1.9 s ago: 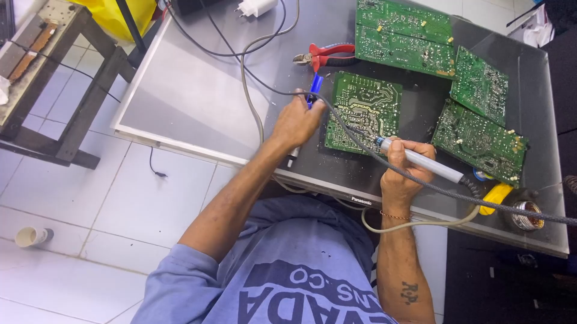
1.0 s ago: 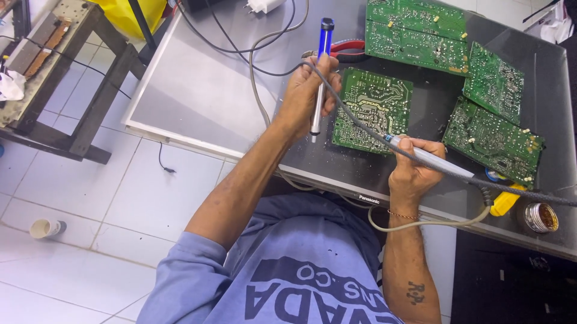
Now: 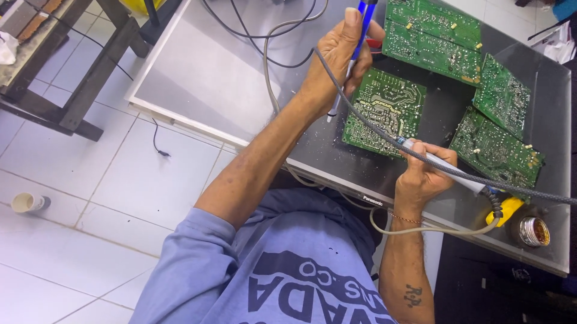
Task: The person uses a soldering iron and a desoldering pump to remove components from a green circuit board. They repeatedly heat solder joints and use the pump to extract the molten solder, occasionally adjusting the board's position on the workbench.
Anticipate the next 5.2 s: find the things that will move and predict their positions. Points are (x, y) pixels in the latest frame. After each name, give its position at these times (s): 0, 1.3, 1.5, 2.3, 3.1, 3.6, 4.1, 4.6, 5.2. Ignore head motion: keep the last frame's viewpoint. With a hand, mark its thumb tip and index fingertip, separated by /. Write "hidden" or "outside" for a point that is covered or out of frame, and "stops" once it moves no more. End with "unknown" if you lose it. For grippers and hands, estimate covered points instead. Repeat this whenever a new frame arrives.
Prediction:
blue and silver desoldering pump: (351, 59) (356, 52) (357, 55) (357, 67) (349, 70) (329, 78) (332, 116) (331, 115) (352, 64)
left hand: (353, 14)/(384, 40) (371, 37)/(367, 38) (372, 45)/(363, 44) (373, 58)/(361, 57) (360, 56)/(354, 52) (346, 59)/(336, 59) (354, 114)/(345, 108) (348, 113)/(346, 105) (373, 43)/(372, 44)

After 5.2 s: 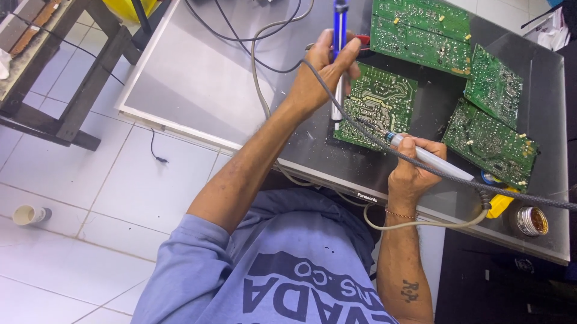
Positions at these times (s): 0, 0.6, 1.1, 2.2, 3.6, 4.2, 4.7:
blue and silver desoldering pump: (338, 63) (358, 54) (350, 46) (352, 70) (321, 117) stops
left hand: (357, 42)/(357, 43) (371, 4)/(367, 66) (361, 25)/(362, 25) (368, 66)/(358, 57) (344, 115)/(336, 119) stops

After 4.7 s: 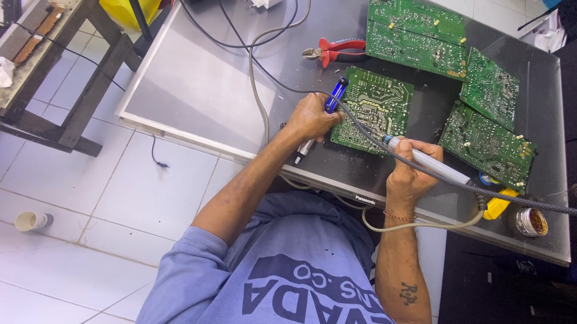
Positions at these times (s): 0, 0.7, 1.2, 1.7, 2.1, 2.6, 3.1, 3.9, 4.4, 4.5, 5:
grey soldering iron: (423, 159) (422, 159) (422, 159) (421, 159) (421, 159) (421, 159) (414, 163) (418, 160) (432, 142) (425, 148) (424, 156)
right hand: (405, 139)/(411, 145) (404, 139)/(410, 145) (403, 139)/(410, 145) (402, 140)/(408, 146) (403, 140)/(409, 146) (402, 139)/(409, 145) (395, 144)/(402, 148) (399, 141)/(406, 146) (402, 124)/(409, 128) (395, 128)/(403, 133) (406, 135)/(410, 141)

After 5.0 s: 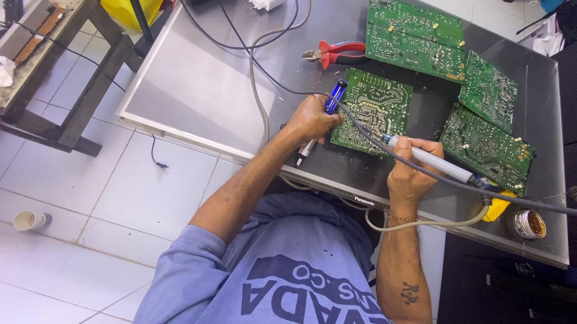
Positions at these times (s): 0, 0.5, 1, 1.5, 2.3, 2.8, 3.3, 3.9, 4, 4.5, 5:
blue and silver desoldering pump: (320, 122) (320, 123) (315, 117) (332, 78) (346, 48) (353, 67) (351, 69) stops
left hand: (340, 121)/(335, 119) (340, 121)/(335, 119) (347, 106)/(332, 111) (352, 58)/(356, 73) (358, 29)/(359, 20) (375, 67)/(360, 49) (372, 67)/(357, 52) stops

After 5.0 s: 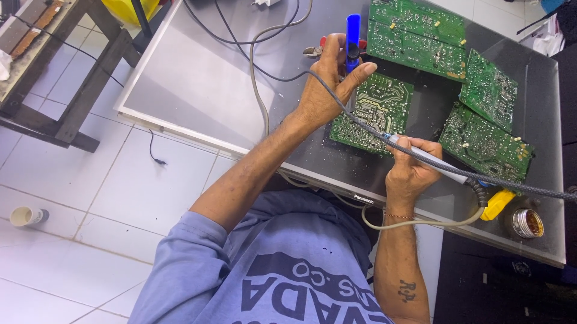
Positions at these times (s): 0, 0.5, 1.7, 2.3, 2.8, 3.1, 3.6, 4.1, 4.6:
blue and silver desoldering pump: (352, 67) (350, 69) (352, 72) (314, 104) (320, 121) stops
grey soldering iron: (423, 157) (424, 156) (430, 159) (428, 157) (431, 150) stops
left hand: (372, 65)/(359, 50) (370, 68)/(357, 50) (372, 72)/(359, 52) (338, 97)/(327, 90) (343, 119)/(335, 122) stops
right hand: (402, 138)/(408, 142) (406, 138)/(409, 142) (415, 143)/(417, 145) (410, 136)/(413, 140) (412, 132)/(415, 137) stops

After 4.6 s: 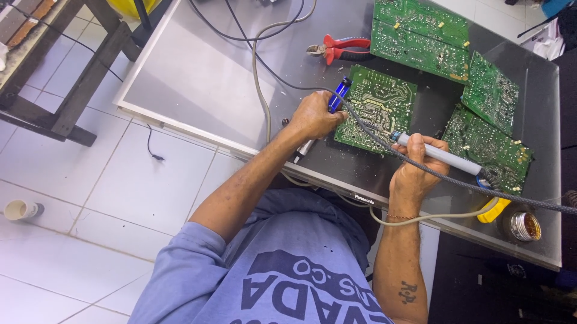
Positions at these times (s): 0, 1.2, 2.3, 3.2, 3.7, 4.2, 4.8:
grey soldering iron: (434, 152) (397, 176) (411, 171) stops
right hand: (417, 133)/(419, 139) (380, 152)/(387, 156) (392, 148)/(399, 153) (392, 148)/(400, 154) (393, 146)/(401, 151) stops

